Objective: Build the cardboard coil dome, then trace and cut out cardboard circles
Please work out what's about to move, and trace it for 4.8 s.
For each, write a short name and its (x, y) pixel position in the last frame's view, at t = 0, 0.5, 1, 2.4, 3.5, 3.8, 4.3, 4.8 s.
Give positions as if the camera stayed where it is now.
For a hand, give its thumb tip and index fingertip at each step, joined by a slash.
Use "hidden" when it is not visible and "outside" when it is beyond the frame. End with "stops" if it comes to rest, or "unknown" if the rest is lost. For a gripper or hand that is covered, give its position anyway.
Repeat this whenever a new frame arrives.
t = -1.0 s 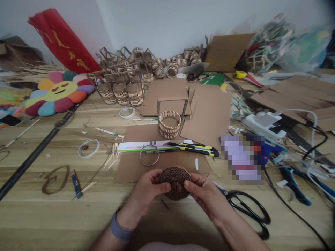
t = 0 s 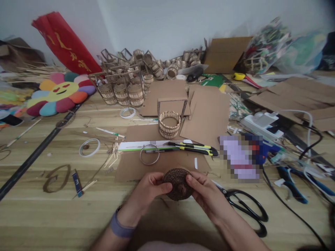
brown coiled cardboard dome lid: (178, 184) (177, 180) (177, 180) (177, 183) (178, 183) (178, 179) (176, 177) (176, 182)
left hand: (174, 187)/(176, 183) (175, 183)/(171, 173) (175, 182)/(172, 171) (177, 188)/(174, 176) (171, 183)/(173, 176) (171, 178)/(173, 172) (172, 180)/(171, 171) (175, 185)/(173, 175)

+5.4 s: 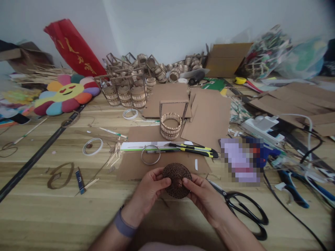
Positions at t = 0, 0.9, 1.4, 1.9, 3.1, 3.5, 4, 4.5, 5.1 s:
brown coiled cardboard dome lid: (176, 181) (179, 182) (178, 183) (178, 181) (176, 182) (176, 181) (177, 178) (176, 177) (180, 171)
left hand: (174, 181)/(173, 171) (177, 187)/(176, 177) (169, 173)/(173, 176) (174, 181)/(173, 173) (174, 182)/(173, 172) (173, 179)/(172, 170) (171, 175)/(172, 171) (169, 172)/(173, 171) (172, 178)/(165, 160)
right hand: (182, 179)/(177, 179) (187, 173)/(180, 179) (186, 175)/(181, 181) (187, 173)/(182, 181) (183, 178)/(176, 178) (183, 177)/(175, 178) (188, 172)/(178, 179) (186, 171)/(182, 182) (192, 172)/(188, 179)

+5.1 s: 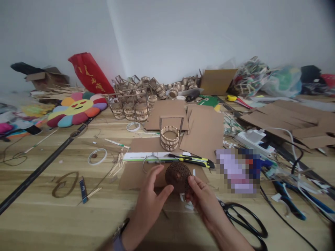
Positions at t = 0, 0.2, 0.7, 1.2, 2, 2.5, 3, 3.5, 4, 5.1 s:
brown coiled cardboard dome lid: (178, 178) (180, 176) (173, 131) (174, 129) (173, 131) (172, 131) (170, 132) (170, 131) (171, 131) (139, 138)
small woven basket with handle: (170, 138) (170, 138) (170, 138) (170, 138) (170, 138) (170, 138) (170, 139) (170, 139) (171, 138) (140, 146)
left hand: (171, 183)/(165, 168) (174, 183)/(176, 173) (170, 129)/(168, 127) (171, 127)/(170, 125) (171, 128)/(170, 127) (161, 129)/(162, 126) (175, 143)/(156, 117) (173, 140)/(163, 119) (175, 136)/(161, 118) (136, 117)/(140, 118)
right hand: (188, 177)/(185, 186) (189, 179)/(185, 185) (192, 177)/(182, 181) (190, 176)/(180, 183) (189, 176)/(180, 185) (188, 177)/(180, 185) (185, 179)/(178, 186) (184, 179)/(178, 186) (183, 180)/(178, 186) (177, 141)/(177, 138)

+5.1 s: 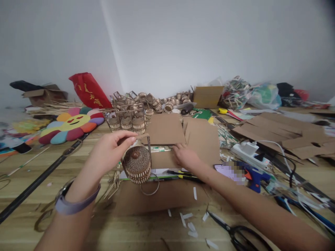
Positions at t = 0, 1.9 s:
right hand: (175, 157)/(174, 153) (201, 180)/(191, 177)

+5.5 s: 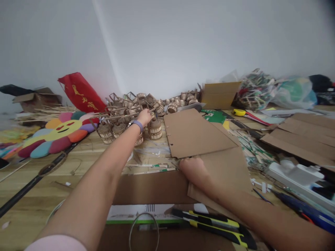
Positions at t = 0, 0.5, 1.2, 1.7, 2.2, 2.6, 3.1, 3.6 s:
brown coiled cardboard dome lid: (155, 123) (153, 122) (153, 123) (152, 123) (158, 119) (164, 115) (162, 116) (142, 123)
small woven basket with handle: (155, 129) (154, 128) (154, 129) (153, 129) (158, 126) (164, 122) (163, 125) (143, 132)
small lidded woven basket with handle: (138, 138) (138, 138) (138, 138) (136, 135) (136, 132) (148, 127) (151, 126) hidden
left hand: (154, 112)/(152, 110) (150, 126)/(147, 124) (154, 134)/(152, 132) (135, 124)/(134, 120) (131, 111)/(129, 110) (142, 107)/(139, 106) (147, 110)/(145, 109) unknown
right hand: (178, 168)/(178, 162) (155, 123)/(157, 119) (150, 120)/(151, 117) (148, 114)/(151, 113) unknown

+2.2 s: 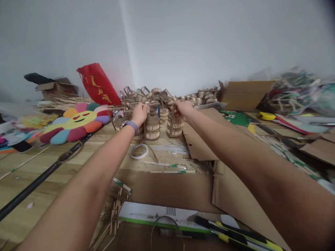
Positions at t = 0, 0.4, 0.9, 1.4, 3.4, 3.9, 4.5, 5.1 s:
brown coiled cardboard dome lid: (179, 117) (189, 112) (188, 114) (165, 120) (152, 124) stops
small woven basket with handle: (179, 124) (189, 121) (188, 123) (166, 130) (153, 130) stops
small lidded woven basket with handle: (152, 128) (165, 124) (167, 123) hidden (168, 123) stops
left hand: (149, 106)/(147, 105) (161, 102)/(158, 101) (166, 106)/(162, 105) unknown

